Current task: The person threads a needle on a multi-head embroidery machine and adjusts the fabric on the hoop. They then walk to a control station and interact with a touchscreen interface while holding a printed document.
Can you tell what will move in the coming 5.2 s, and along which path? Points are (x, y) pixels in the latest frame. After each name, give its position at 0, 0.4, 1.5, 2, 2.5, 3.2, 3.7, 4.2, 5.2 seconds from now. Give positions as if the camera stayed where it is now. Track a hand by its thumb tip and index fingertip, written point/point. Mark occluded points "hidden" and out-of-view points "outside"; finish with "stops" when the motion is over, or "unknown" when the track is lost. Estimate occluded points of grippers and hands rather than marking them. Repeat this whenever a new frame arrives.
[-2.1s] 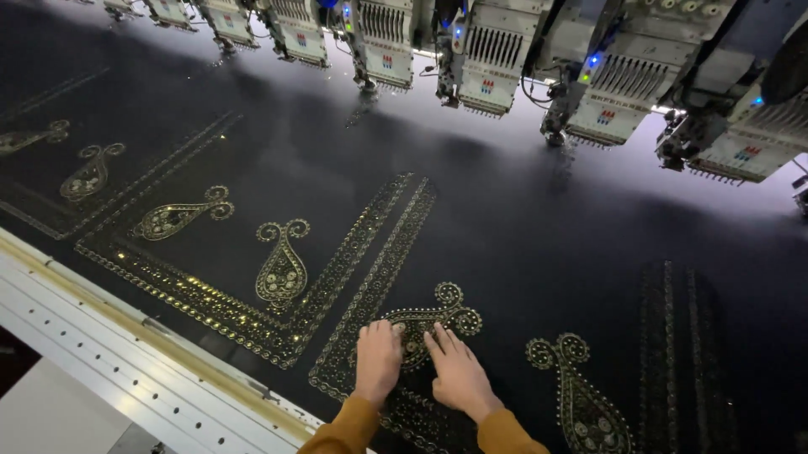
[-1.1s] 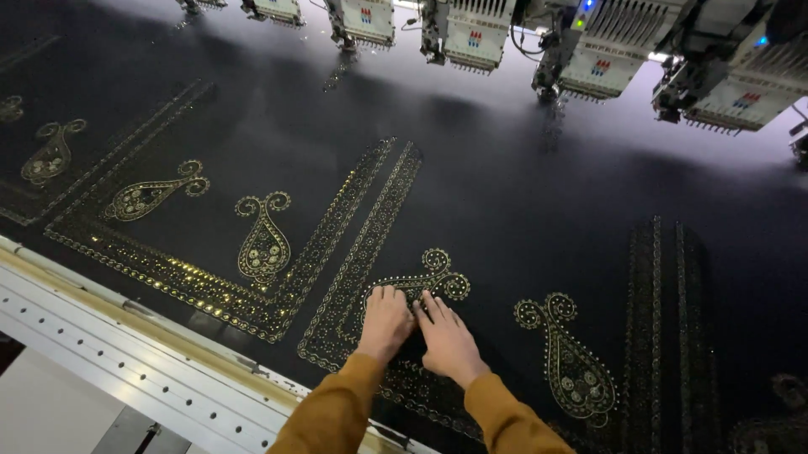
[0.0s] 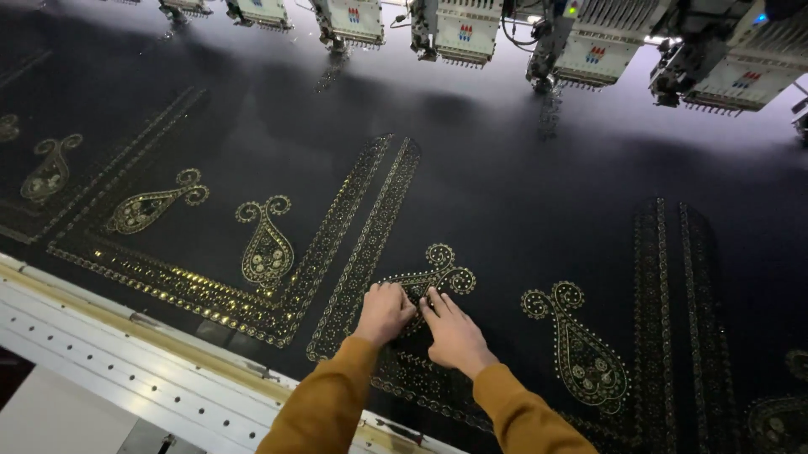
left hand: (410, 307)/(399, 304) (390, 295)/(385, 311) (396, 319)/(395, 297) (398, 310)/(398, 296) (393, 297)/(401, 292) (452, 337)/(453, 340) outside outside unknown
right hand: (439, 343)/(423, 302) (437, 342)/(421, 296) (440, 345)/(421, 301) (433, 354)/(421, 302) (436, 357)/(425, 309) (479, 405)/(471, 361) outside outside unknown

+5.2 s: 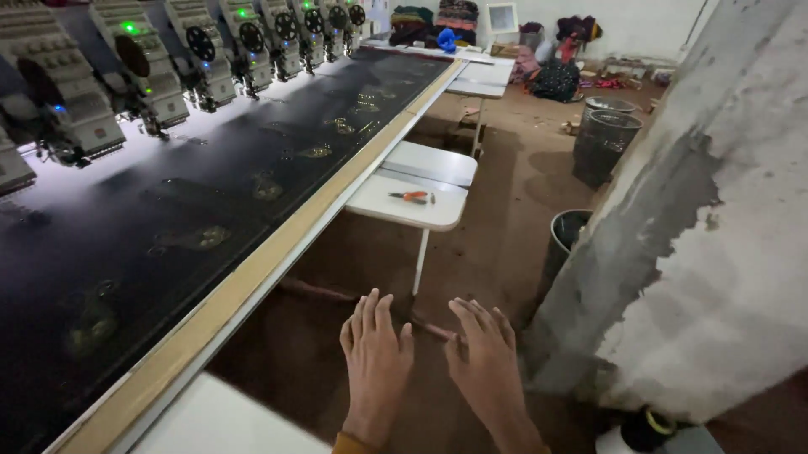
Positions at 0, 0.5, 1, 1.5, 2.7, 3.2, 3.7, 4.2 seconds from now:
left hand: (407, 327)/(391, 299) (456, 202)/(446, 184) (485, 140)/(488, 125) (504, 101)/(503, 88) (541, 45)/(536, 37) (540, 31)/(537, 24) (534, 28)/(530, 23) (514, 26)/(511, 19)
right hand: (455, 336)/(452, 306) (489, 208)/(485, 189) (517, 140)/(516, 126) (528, 98)/(529, 89) (552, 47)/(551, 40) (549, 33)/(548, 28) (541, 28)/(539, 24) (518, 26)/(516, 21)

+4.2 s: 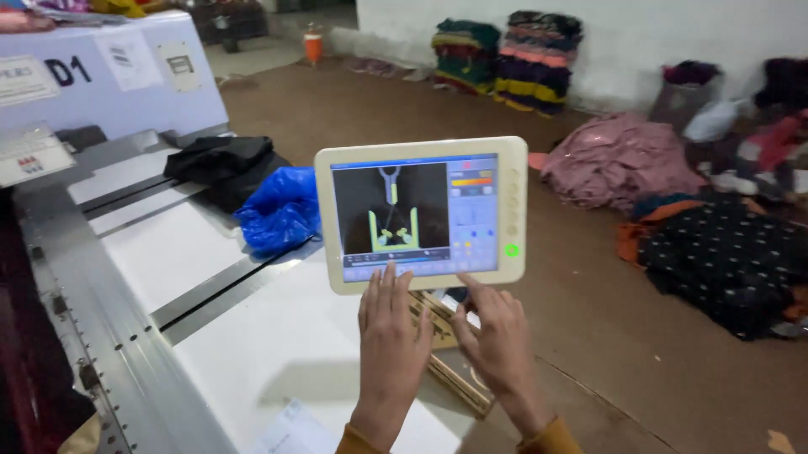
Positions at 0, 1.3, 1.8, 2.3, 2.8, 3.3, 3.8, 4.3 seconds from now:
left hand: (426, 311)/(410, 271) (419, 276)/(408, 256) (418, 280)/(407, 261) (414, 278)/(407, 273) (412, 283)/(406, 280) (416, 284)/(411, 281) (413, 284)/(410, 283) (399, 294)/(400, 302)
right hand: (458, 310)/(459, 274) (450, 235)/(456, 203) (450, 231)/(456, 203) (450, 241)/(452, 228) (453, 232)/(458, 202) (452, 248)/(452, 227) (481, 227)/(493, 197) (453, 285)/(449, 274)

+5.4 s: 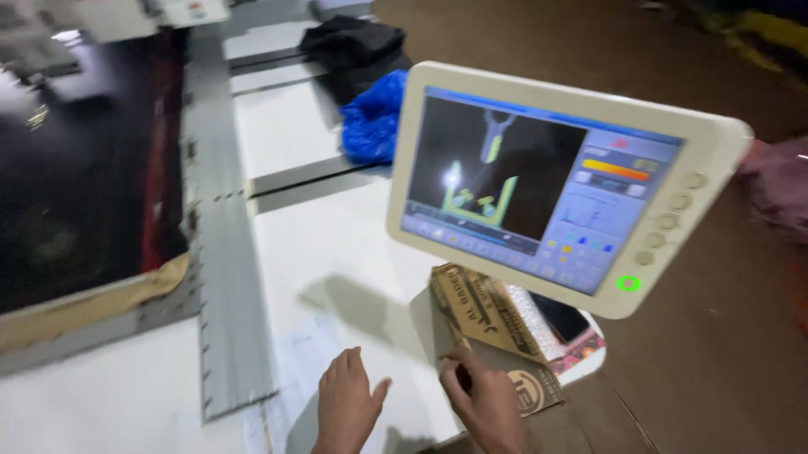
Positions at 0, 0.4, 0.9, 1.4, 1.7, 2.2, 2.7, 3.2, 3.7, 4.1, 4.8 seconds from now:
printed white paper sheet: (307, 385) (307, 385) (330, 390) (355, 359) (378, 322) (367, 329) (368, 300) (371, 290) (380, 284) (378, 265) (356, 255)
left hand: (386, 379)/(357, 348) outside/(361, 422) (379, 433)/(383, 405) (443, 422)/(443, 408) (311, 332)/(267, 312) (306, 327)/(318, 313) (313, 329)/(327, 309) (328, 324)/(345, 315) (341, 320)/(352, 308) (341, 309)/(348, 299) (324, 296)/(321, 296)
right hand: (445, 368)/(443, 363) (390, 406)/(387, 401) (387, 370)/(392, 392) (385, 348)/(401, 328) (410, 336)/(409, 334) (404, 347)/(413, 335) (402, 314)/(406, 307) (408, 306)/(413, 301) (413, 319)/(422, 307) (451, 317)/(452, 304) (483, 300)/(505, 275)

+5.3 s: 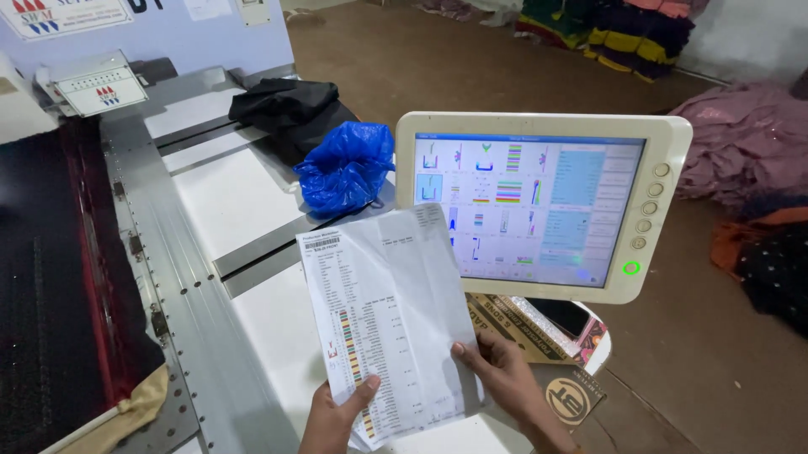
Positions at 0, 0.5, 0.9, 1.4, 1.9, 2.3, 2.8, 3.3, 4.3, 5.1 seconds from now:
printed white paper sheet: (390, 323) (389, 349) (392, 353) (395, 350) (379, 345) (321, 337) (327, 333) (334, 335) (351, 338) (381, 353)
left hand: (376, 377)/(374, 365) (365, 380)/(368, 374) (365, 382)/(371, 367) (372, 393)/(377, 376) (359, 386)/(360, 378) (321, 386)/(313, 377) (328, 380)/(322, 373) (330, 380)/(325, 377) (335, 379)/(326, 381) (349, 393)/(353, 373)
right hand: (456, 348)/(450, 349) (453, 356)/(441, 354) (451, 356)/(446, 358) (452, 359)/(446, 361) (457, 357)/(454, 349) (525, 335)/(520, 320) (534, 324)/(552, 284) (503, 328)/(531, 283) (433, 338)/(430, 315) (438, 359)/(433, 357)

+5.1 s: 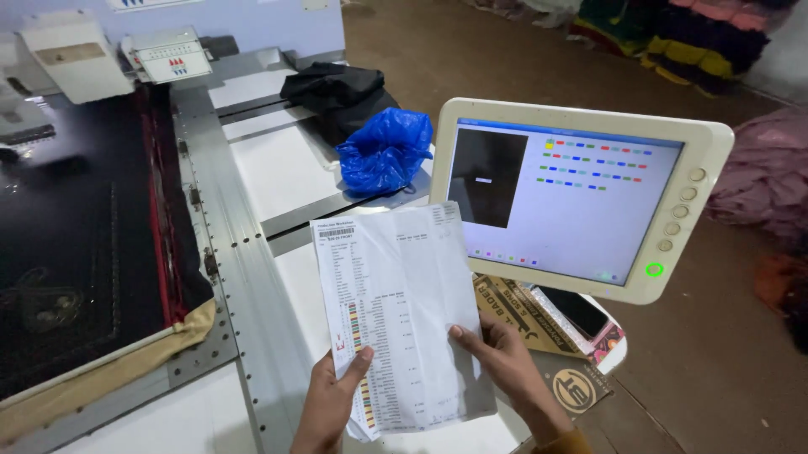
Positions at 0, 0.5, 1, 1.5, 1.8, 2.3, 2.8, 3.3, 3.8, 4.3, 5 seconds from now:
printed white paper sheet: (403, 319) (404, 315) (384, 335) (381, 303) (383, 297) (380, 292) (365, 293) (349, 301) (342, 308) (343, 308) (365, 294)
left hand: (371, 348)/(374, 334) (379, 357)/(374, 349) (357, 377)/(352, 374) (357, 349)/(351, 343) (365, 342)/(353, 348) (359, 333)/(349, 339) (351, 330)/(349, 324) (335, 333)/(329, 327) (328, 340)/(323, 342) (326, 339)/(319, 341) (345, 330)/(341, 319)
right hand: (455, 331)/(450, 331) (455, 322)/(450, 324) (458, 360)/(454, 355) (583, 318)/(595, 292) (601, 313)/(617, 279) (483, 302)/(471, 290) (463, 269)/(461, 252) (485, 234)/(491, 251) (455, 302)/(470, 259) (479, 299)/(496, 262) (434, 307)/(428, 303)

